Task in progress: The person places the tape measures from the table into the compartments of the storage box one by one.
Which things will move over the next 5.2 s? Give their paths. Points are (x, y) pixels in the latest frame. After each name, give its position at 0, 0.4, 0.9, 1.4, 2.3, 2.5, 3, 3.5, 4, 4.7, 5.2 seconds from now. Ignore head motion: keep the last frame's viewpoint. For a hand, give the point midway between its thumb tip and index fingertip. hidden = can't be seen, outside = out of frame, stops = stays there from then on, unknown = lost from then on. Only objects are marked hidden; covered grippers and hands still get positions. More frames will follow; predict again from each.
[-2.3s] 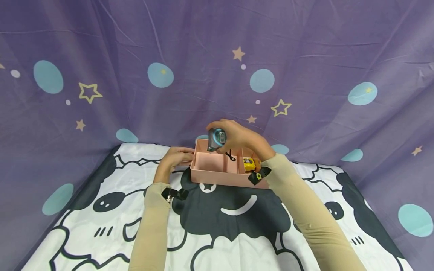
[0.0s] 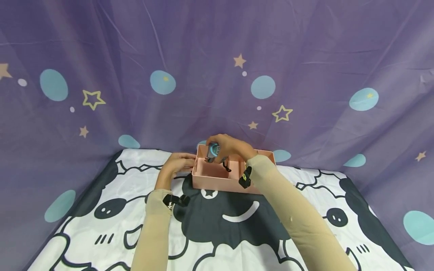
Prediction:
blue and gray tape measure: (213, 151) (214, 153) (216, 154) (216, 155) stops

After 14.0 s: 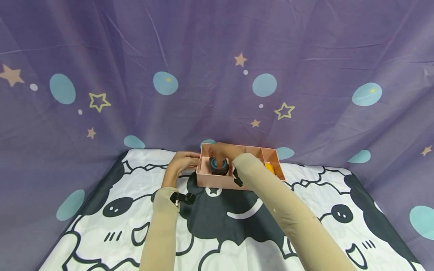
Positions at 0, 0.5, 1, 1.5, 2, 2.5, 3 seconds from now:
right hand: (208, 163) (209, 162) (206, 163) (206, 163) (208, 162) (210, 156) (215, 153)

